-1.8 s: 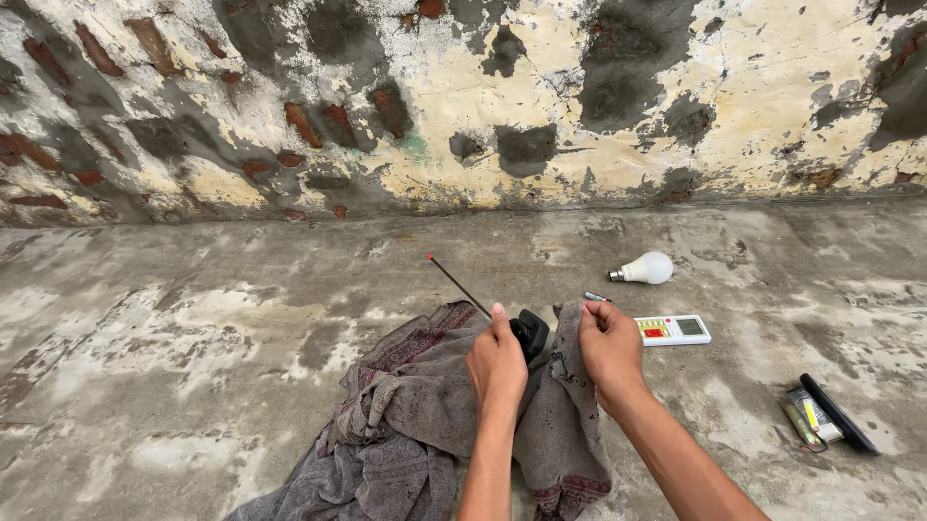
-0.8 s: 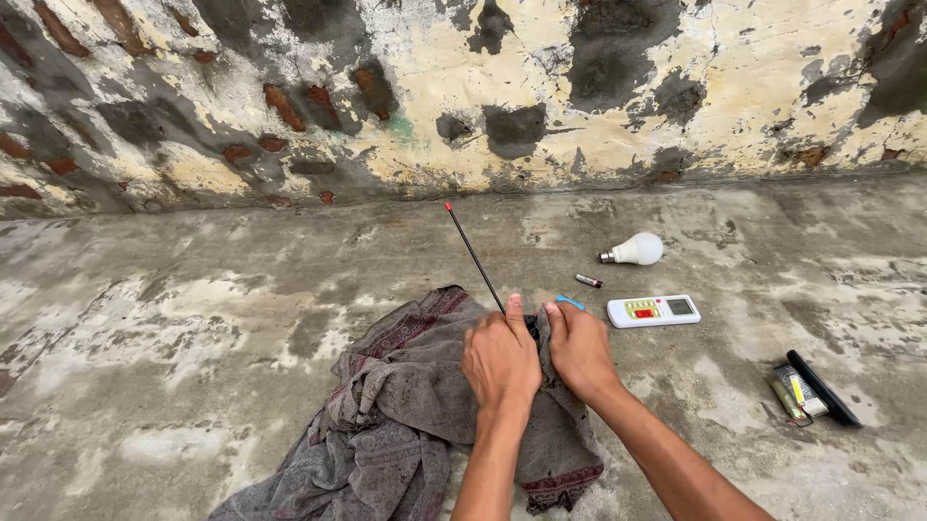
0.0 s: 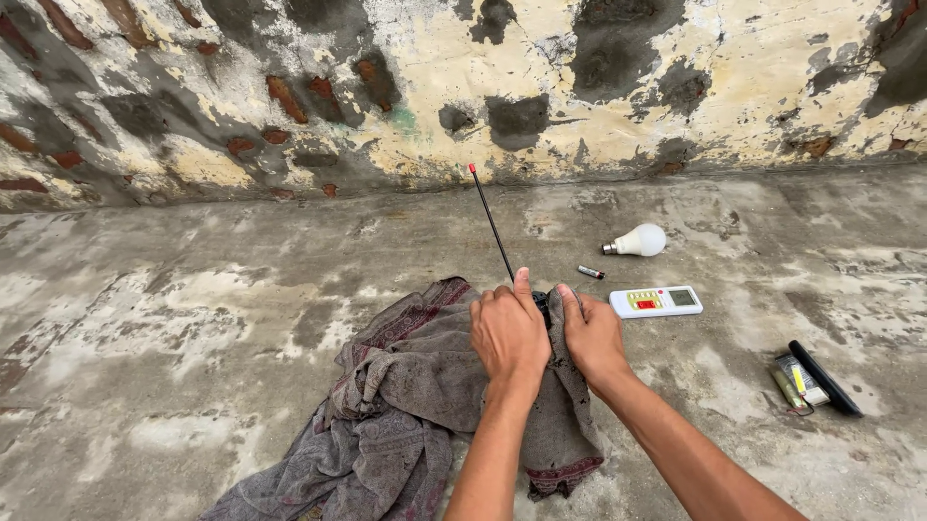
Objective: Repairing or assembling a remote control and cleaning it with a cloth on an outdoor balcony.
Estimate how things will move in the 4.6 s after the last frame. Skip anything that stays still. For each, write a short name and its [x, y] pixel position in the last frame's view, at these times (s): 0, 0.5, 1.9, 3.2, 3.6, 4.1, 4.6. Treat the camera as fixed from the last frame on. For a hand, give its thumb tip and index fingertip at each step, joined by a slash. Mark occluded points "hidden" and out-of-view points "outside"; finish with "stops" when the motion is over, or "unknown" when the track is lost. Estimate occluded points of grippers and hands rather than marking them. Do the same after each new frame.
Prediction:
black toy remote controller with antenna: [539, 307] [525, 277] [537, 301] [528, 289] [543, 296] [546, 302] [550, 308]
grey cloth with maroon border: [423, 402] [428, 365] stops
blue battery: [574, 290] [574, 290] [574, 290] [570, 270] [553, 273] [551, 301] [551, 312]
left hand: [523, 272]/[515, 301] [488, 242]/[502, 272] [508, 283]/[533, 290] [486, 274]/[517, 279] [500, 279]/[532, 285] [504, 281]/[531, 289] [502, 267]/[540, 288]
right hand: [563, 289]/[568, 324] [551, 325]/[534, 342] [605, 291]/[593, 301] [580, 272]/[587, 268] [563, 263]/[557, 258] [562, 293]/[562, 288] [565, 301]/[563, 292]

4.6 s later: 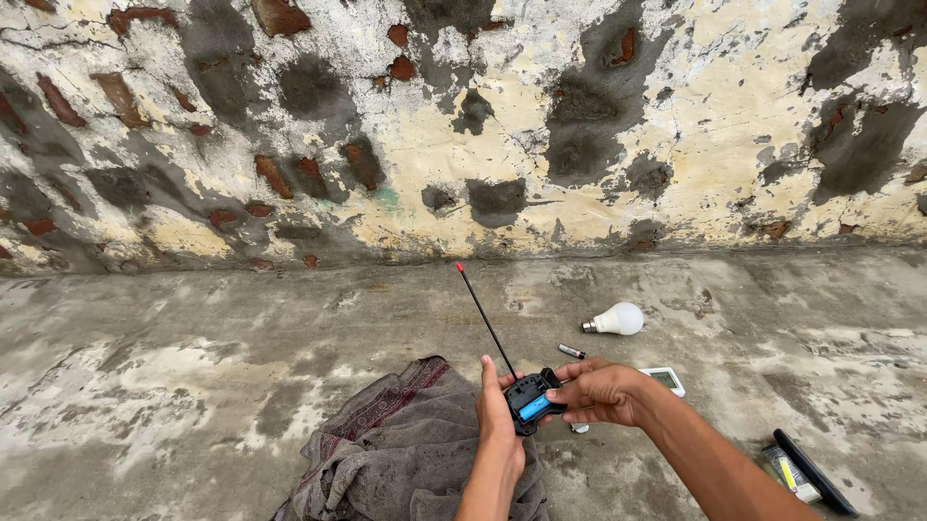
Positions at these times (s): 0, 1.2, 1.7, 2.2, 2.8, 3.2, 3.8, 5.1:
black toy remote controller with antenna: [533, 401] [529, 363] [518, 354] [506, 353] [509, 345] [536, 353] [552, 360] [588, 366]
blue battery: [535, 407] [526, 368] [517, 359] [504, 358] [509, 349] [534, 356] [547, 362] [580, 371]
black and silver battery: [572, 350] [572, 350] [567, 345] [569, 333] [534, 296] [526, 324] [535, 341] hidden
left hand: [483, 357]/[522, 378] [483, 328]/[516, 349] [476, 321]/[507, 341] [464, 321]/[495, 340] [459, 315]/[497, 333] [485, 307]/[518, 334] [500, 306]/[535, 339] [538, 315]/[570, 349]
right hand: [548, 394]/[546, 382] [578, 333]/[584, 330] [575, 351]/[579, 349] [572, 338]/[574, 334] [533, 287]/[525, 281] [525, 320]/[515, 308] [535, 340]/[524, 324] [569, 356]/[570, 352]

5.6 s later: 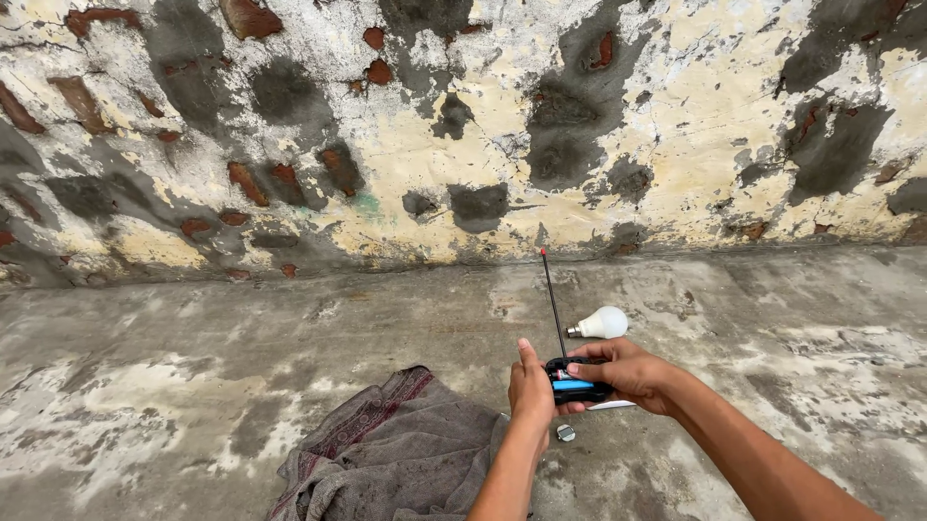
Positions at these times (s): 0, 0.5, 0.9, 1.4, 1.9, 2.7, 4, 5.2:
black toy remote controller with antenna: [577, 382] [609, 368] [713, 385] [807, 445] [820, 451] [802, 472] [786, 472] [786, 472]
blue battery: [572, 385] [608, 371] [718, 387] hidden hidden hidden hidden hidden
black and silver battery: [568, 375] [604, 360] hidden hidden hidden hidden hidden hidden
small silver metal cylinder: [517, 422] [517, 422] [517, 422] [517, 422] [517, 422] [517, 422] [517, 422] [634, 415]
left hand: [521, 338]/[546, 363] [565, 328]/[594, 354] [682, 333]/[718, 372] [783, 382]/[755, 414] [798, 404]/[797, 436] [775, 420]/[776, 450] [538, 360]/[516, 340] [594, 428]/[585, 403]
right hand: [570, 369]/[564, 366] [620, 356]/[619, 372] [732, 393]/[731, 376] [813, 438]/[803, 449] [841, 454]/[829, 450] [842, 482]/[839, 471] [545, 385]/[547, 381] [634, 429]/[649, 415]

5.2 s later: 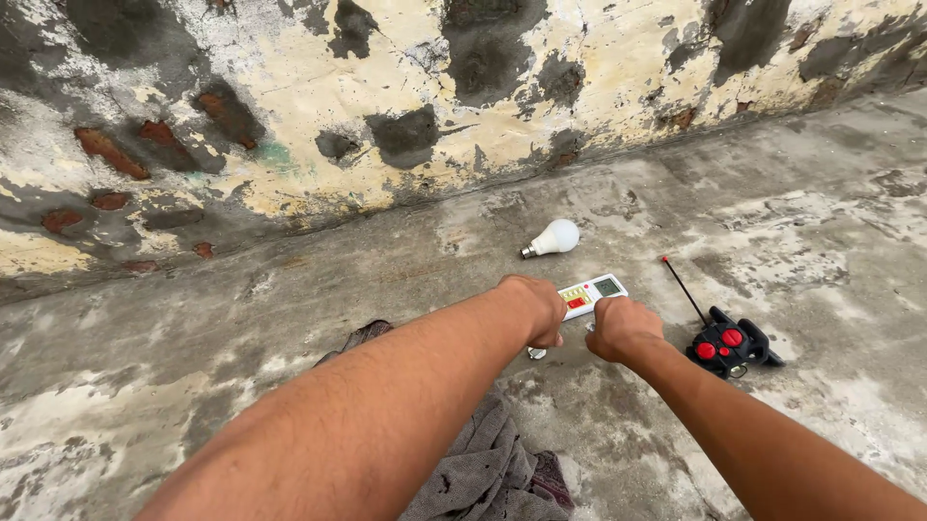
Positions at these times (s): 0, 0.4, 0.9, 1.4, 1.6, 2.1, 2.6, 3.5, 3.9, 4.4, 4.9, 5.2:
grey cloth with maroon border: [471, 463] [471, 463] [471, 463] [471, 463] [471, 463] [471, 463] [471, 463] [471, 463] [471, 463] [401, 411] [413, 411] [396, 419]
small silver metal cylinder: [589, 327] [685, 357] hidden hidden hidden hidden [684, 383] stops
small round metal cap: [536, 352] [536, 352] [536, 352] [536, 352] [536, 352] [536, 352] [536, 352] [448, 297] [417, 307] [410, 333] hidden hidden
left hand: [556, 348]/[542, 326] [618, 345]/[597, 324] [658, 356]/[645, 330] [632, 345]/[618, 322] [631, 346]/[612, 324] [619, 345]/[598, 321] [503, 321]/[515, 315] [427, 267]/[444, 311] [404, 279]/[417, 315] [399, 304]/[405, 342] [412, 296]/[419, 331] [418, 285]/[429, 317]
right hand: [592, 340]/[604, 323] [701, 365]/[701, 354] [702, 372]/[698, 364] [703, 364]/[693, 366] [705, 366]/[694, 367] [667, 347]/[668, 348] [554, 361]/[546, 340] [442, 308]/[447, 295] [412, 319]/[411, 293] [444, 347]/[448, 356] [423, 321]/[412, 315] [437, 311]/[429, 313]

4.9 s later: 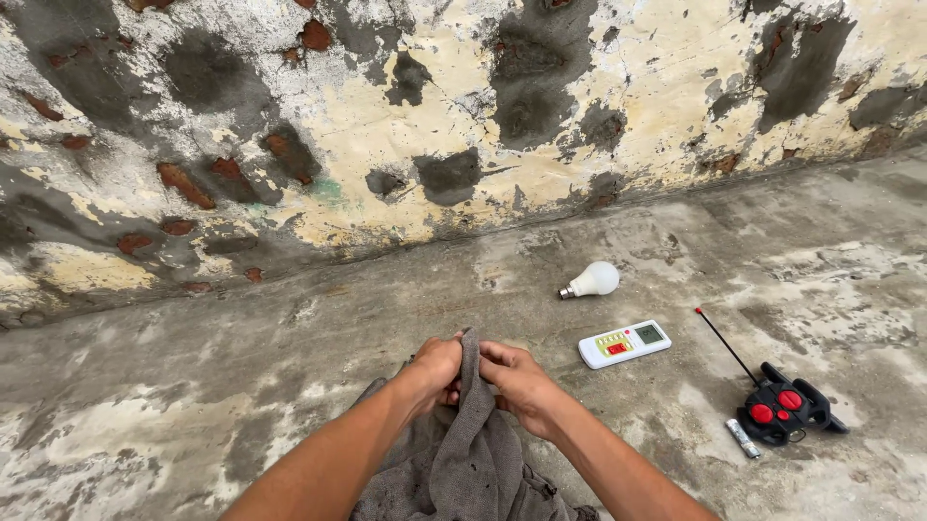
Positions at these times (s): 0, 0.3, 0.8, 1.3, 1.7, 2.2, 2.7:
grey cloth with maroon border: [466, 452] [449, 458] [442, 456] [440, 451] [445, 453] [454, 458] [455, 453]
left hand: [459, 330]/[466, 365] [468, 320]/[477, 352] [462, 319]/[478, 355] [453, 323]/[463, 365] [463, 312]/[471, 361] [465, 291]/[485, 346] [462, 298]/[478, 357]
right hand: [473, 357]/[461, 350] [485, 348]/[477, 349] [467, 352]/[463, 353] [451, 363]/[456, 354] [468, 340]/[474, 350] [478, 349]/[484, 346] [490, 339]/[481, 342]

